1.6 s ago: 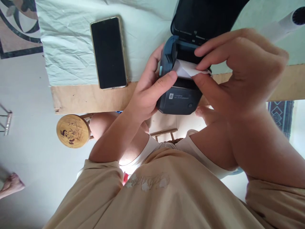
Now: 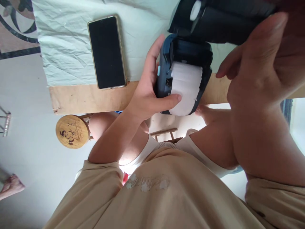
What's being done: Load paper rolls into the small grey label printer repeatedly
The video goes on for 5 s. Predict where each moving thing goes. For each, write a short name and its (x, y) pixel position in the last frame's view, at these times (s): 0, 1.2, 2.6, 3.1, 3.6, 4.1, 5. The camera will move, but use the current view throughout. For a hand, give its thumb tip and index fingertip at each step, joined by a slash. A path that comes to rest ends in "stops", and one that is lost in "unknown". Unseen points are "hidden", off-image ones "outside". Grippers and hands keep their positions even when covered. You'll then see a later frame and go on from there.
thick white paper roll with narrow core: (186, 76) (176, 106) (174, 97) (187, 75) (192, 82) (272, 26) (222, 42)
left hand: (173, 108)/(165, 35) (174, 76)/(172, 46) (151, 53)/(180, 59) (170, 58)/(184, 50) (179, 64)/(186, 51) (160, 53)/(178, 48) (159, 57)/(178, 56)
right hand: (270, 21)/(257, 3) (189, 92)/(193, 36) (190, 87)/(202, 22) (228, 50)/(211, 45) (189, 89)/(191, 63) (279, 7)/(258, 23) unknown

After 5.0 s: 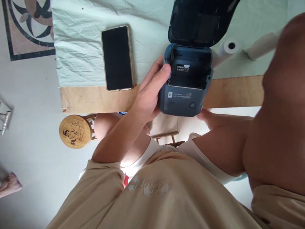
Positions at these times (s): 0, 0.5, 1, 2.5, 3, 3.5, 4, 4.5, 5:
thin white paper roll with wide core: (262, 46) hidden hidden (198, 73) (191, 91) (191, 106) (190, 104) (192, 105) (192, 99)
left hand: (168, 64)/(185, 63) (171, 61)/(187, 61) (170, 62)/(184, 57) (190, 85)/(182, 52) (186, 87)/(176, 52) (192, 77)/(180, 56) (188, 75)/(180, 57) (186, 81)/(185, 60) (167, 60)/(184, 55)

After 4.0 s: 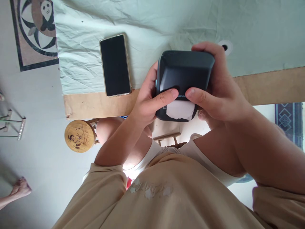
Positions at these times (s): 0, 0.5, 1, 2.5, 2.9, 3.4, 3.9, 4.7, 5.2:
thick white paper roll with narrow core: (225, 48) (225, 48) (225, 48) (225, 48) (225, 48) (225, 48) (225, 48) (218, 55) (210, 59)
thin white paper roll with wide core: (180, 109) (183, 110) (184, 103) (186, 78) (189, 86) hidden (284, 28) (265, 34) (265, 34)
left hand: (179, 80)/(173, 62) (178, 85)/(177, 65) (160, 66)/(176, 60) (168, 71)/(184, 69) (174, 76)/(186, 74) (164, 68)/(184, 73) (158, 67)/(173, 73) (158, 66)/(182, 67) (159, 67)/(174, 65)
right hand: (184, 94)/(190, 52) (187, 95)/(192, 52) (187, 84)/(197, 45) (265, 28)/(256, 26) (195, 87)/(192, 76) (260, 47)/(253, 12) (248, 48)/(271, 13) (204, 70)/(207, 39) unknown

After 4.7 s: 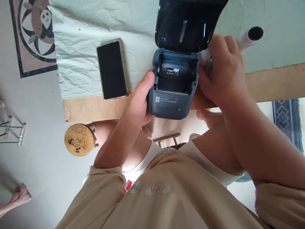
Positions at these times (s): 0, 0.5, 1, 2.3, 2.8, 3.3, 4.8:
thick white paper roll with narrow core: (206, 57) (198, 62) (185, 69) (171, 84) (170, 81) (173, 84) (170, 106)
left hand: (150, 70)/(173, 70) (151, 70)/(166, 68) (161, 68)/(174, 68) (163, 75)/(168, 72) (172, 88)/(166, 71) (174, 98)/(166, 55) (157, 83)/(156, 53)

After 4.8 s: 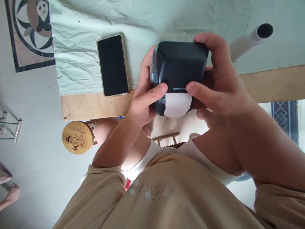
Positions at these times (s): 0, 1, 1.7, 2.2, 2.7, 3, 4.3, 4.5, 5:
small grey label printer: (179, 78) (180, 78) (182, 83) (178, 83) (175, 79) (174, 77) (178, 79) (177, 77) (173, 77)
thick white paper roll with narrow core: (177, 104) (173, 105) (184, 83) (205, 72) (211, 62) (213, 59) hidden hidden (207, 47)
thin white paper roll with wide core: (250, 41) (250, 41) (250, 41) (250, 41) (250, 41) (250, 41) (194, 62) (185, 63) (172, 77)
left hand: (163, 79)/(163, 47) (152, 63)/(172, 73) (173, 71)/(184, 62) (172, 71)/(183, 66) (157, 67)/(169, 65) (155, 66)/(169, 65) (164, 68)/(172, 61) (164, 68)/(171, 63) (168, 80)/(166, 70)
right hand: (185, 93)/(194, 44) (185, 102)/(194, 42) (196, 81)/(194, 75) (207, 85)/(209, 55) unknown

